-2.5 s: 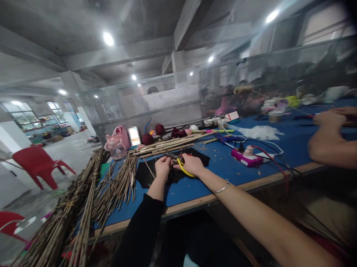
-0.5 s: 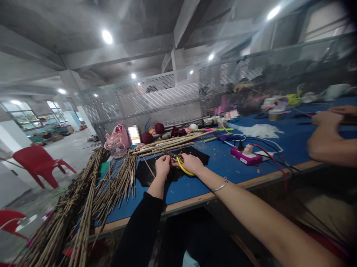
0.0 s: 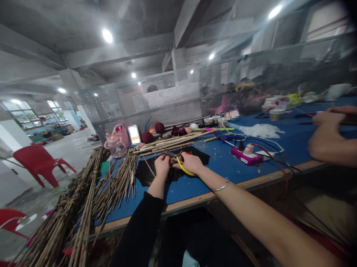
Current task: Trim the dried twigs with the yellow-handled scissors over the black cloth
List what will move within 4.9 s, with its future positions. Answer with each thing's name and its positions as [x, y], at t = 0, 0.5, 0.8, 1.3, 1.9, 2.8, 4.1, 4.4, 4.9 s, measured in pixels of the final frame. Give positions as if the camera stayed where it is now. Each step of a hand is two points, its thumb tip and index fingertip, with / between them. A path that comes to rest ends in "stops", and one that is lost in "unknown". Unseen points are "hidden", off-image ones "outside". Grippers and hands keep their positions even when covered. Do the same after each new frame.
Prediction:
yellow-handled scissors: [178, 159] [178, 158] [178, 158] [179, 158] [178, 158] [179, 159] [183, 153] [184, 152] [186, 151]
thin dried twig: [150, 168] [150, 168] [150, 168] [150, 168] [150, 168] [150, 168] [154, 161] [172, 154] [173, 156]
left hand: [170, 155]/[171, 156] [172, 154]/[172, 154] [171, 153]/[172, 153] [172, 154]/[174, 155] [170, 154]/[172, 156] [169, 156]/[172, 158] [151, 155]/[149, 154] [166, 152]/[163, 152] [162, 151]/[164, 152]
right hand: [174, 165]/[182, 158] [174, 163]/[180, 158] [174, 163]/[180, 159] [174, 163]/[180, 158] [174, 163]/[182, 160] [175, 164]/[183, 160] [180, 156]/[187, 158] stops

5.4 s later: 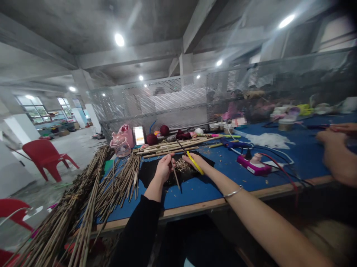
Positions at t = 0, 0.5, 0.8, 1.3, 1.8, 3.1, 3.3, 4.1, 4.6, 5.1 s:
yellow-handled scissors: [189, 155] [186, 155] [188, 157] [188, 158] [189, 159] [201, 145] [197, 148] [184, 157] stops
thin dried twig: [176, 176] [168, 170] [168, 173] [167, 176] [167, 177] [175, 167] [173, 169] [165, 174] stops
left hand: [172, 155]/[174, 154] [169, 153]/[172, 154] [174, 156]/[178, 158] [176, 158]/[180, 161] [176, 160]/[181, 163] [182, 162]/[181, 160] [180, 160]/[179, 160] [171, 156]/[169, 157] [176, 160]/[173, 159] [175, 158]/[172, 159]

